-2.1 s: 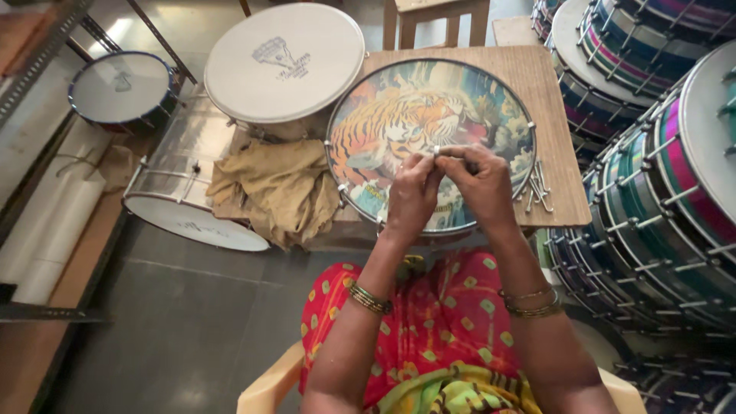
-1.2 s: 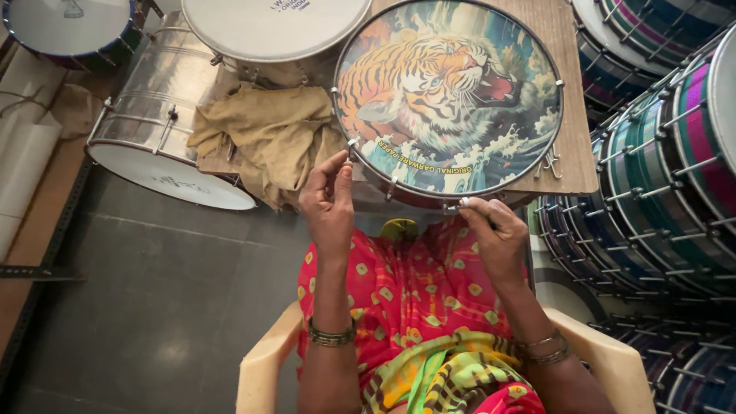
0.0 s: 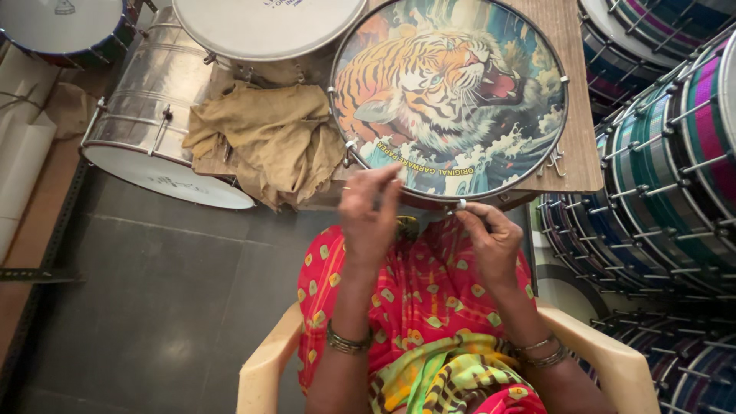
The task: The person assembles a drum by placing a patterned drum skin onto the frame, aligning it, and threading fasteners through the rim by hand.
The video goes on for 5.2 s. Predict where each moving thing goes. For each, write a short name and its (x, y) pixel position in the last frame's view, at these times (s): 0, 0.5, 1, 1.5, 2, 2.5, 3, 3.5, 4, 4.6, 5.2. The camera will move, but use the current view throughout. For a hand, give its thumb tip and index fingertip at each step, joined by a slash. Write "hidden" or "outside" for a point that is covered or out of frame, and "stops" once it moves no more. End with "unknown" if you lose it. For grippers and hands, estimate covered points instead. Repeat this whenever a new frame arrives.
left hand: (400, 179)/(397, 162) (466, 205)/(463, 190) (468, 198)/(463, 187) (469, 198)/(462, 188) (472, 197)/(466, 186) stops
right hand: (463, 212)/(462, 205) (465, 210)/(464, 212) (444, 228)/(443, 211) (450, 222)/(445, 211) (456, 215)/(448, 211) (458, 211)/(440, 206) stops

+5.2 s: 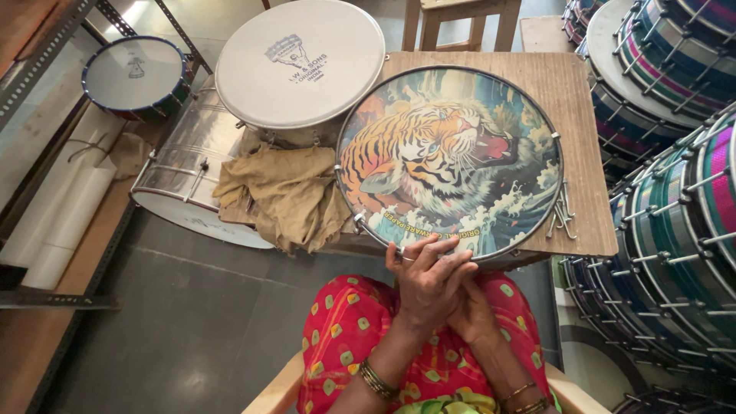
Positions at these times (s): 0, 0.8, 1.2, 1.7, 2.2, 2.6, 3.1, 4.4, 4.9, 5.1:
right hand: (469, 272)/(452, 259) (466, 270)/(449, 258) (470, 272)/(451, 260) (471, 273)/(455, 261) (470, 270)/(453, 263) (470, 273)/(456, 265) (471, 271)/(456, 267) (465, 271)/(462, 283) (464, 271)/(462, 282) (466, 270)/(467, 288)

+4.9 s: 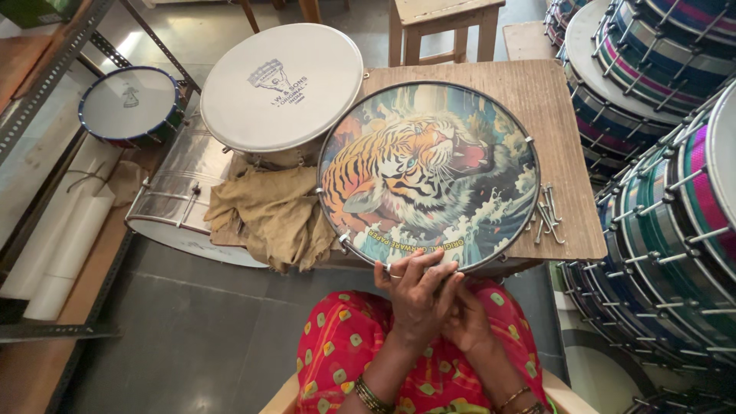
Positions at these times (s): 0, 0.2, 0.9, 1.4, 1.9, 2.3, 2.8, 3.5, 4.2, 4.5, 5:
tiger-print drum: (428, 178) (430, 178) (429, 178) (431, 177) (436, 179) (444, 184) (441, 182) (443, 175) (437, 180) stops
metal hook bolt: hidden hidden hidden hidden hidden hidden hidden (561, 232) (562, 197) (462, 203) (427, 186)
left hand: (459, 274)/(452, 264) (460, 274)/(453, 264) (459, 275)/(452, 265) (458, 274)/(452, 265) (457, 274)/(450, 264) (430, 283)/(426, 270) (475, 282)/(480, 258) (464, 270)/(470, 252) (472, 255)/(462, 227) (460, 213)/(458, 195) (421, 171)/(418, 171)
right hand: (458, 281)/(456, 292) (459, 280)/(461, 298) (460, 280)/(458, 296) (457, 280)/(456, 294) (453, 281)/(458, 301) (454, 289)/(451, 290) (579, 219)/(576, 214) (559, 239)/(563, 231) (593, 192)/(590, 186) (471, 190)/(469, 185) (435, 194)/(432, 182)

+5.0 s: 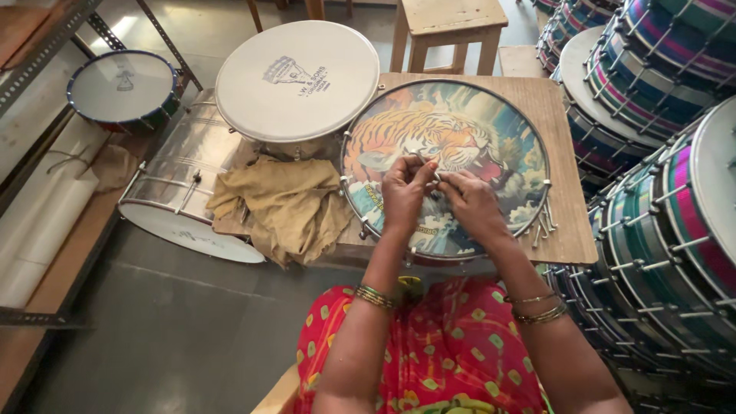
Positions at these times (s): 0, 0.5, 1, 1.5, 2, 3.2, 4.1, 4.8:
metal hook bolt: (436, 178) (438, 179) (441, 179) (437, 179) (439, 179) (483, 188) (482, 258) (485, 257)
left hand: (431, 164)/(428, 164) (439, 165)/(432, 166) (441, 169)/(436, 166) (431, 166)/(424, 169) (434, 163)/(424, 169) (456, 192)/(445, 180) (455, 256)/(459, 244) (483, 260)/(476, 249)
right hand: (443, 185)/(440, 174) (445, 184)/(439, 179) (446, 187)/(439, 180) (445, 187)/(444, 174) (459, 189)/(445, 179) (493, 177)/(491, 170) (488, 264)/(485, 255) (502, 257)/(506, 255)

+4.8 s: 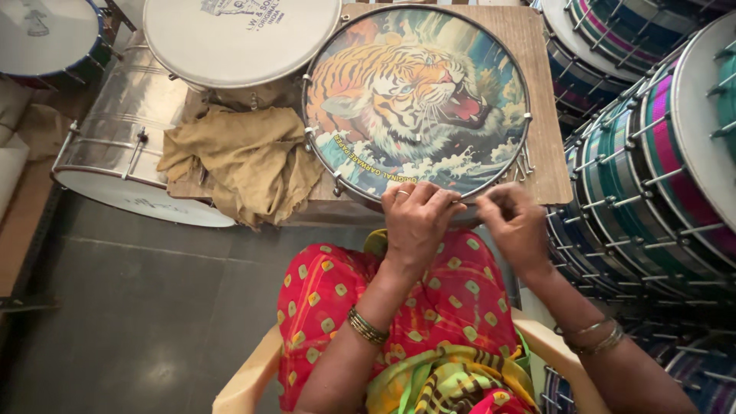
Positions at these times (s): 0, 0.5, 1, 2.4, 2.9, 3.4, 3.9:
small metal nut: hidden (412, 141) (485, 224) hidden hidden hidden hidden
right hand: (481, 201)/(485, 199) (426, 142)/(411, 136) (489, 230)/(487, 218) (451, 218)/(433, 211) (450, 219)/(433, 211) (454, 220)/(440, 207) (452, 215)/(433, 204)

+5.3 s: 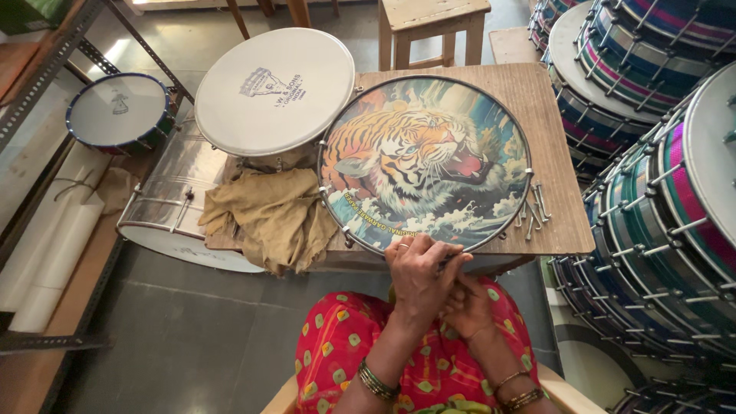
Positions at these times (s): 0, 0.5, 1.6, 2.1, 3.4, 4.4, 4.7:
right hand: (464, 266)/(462, 286) (466, 268)/(462, 289) (465, 264)/(462, 292) (461, 267)/(459, 290) (463, 270)/(453, 278) (463, 269)/(452, 269) (460, 267)/(450, 269)

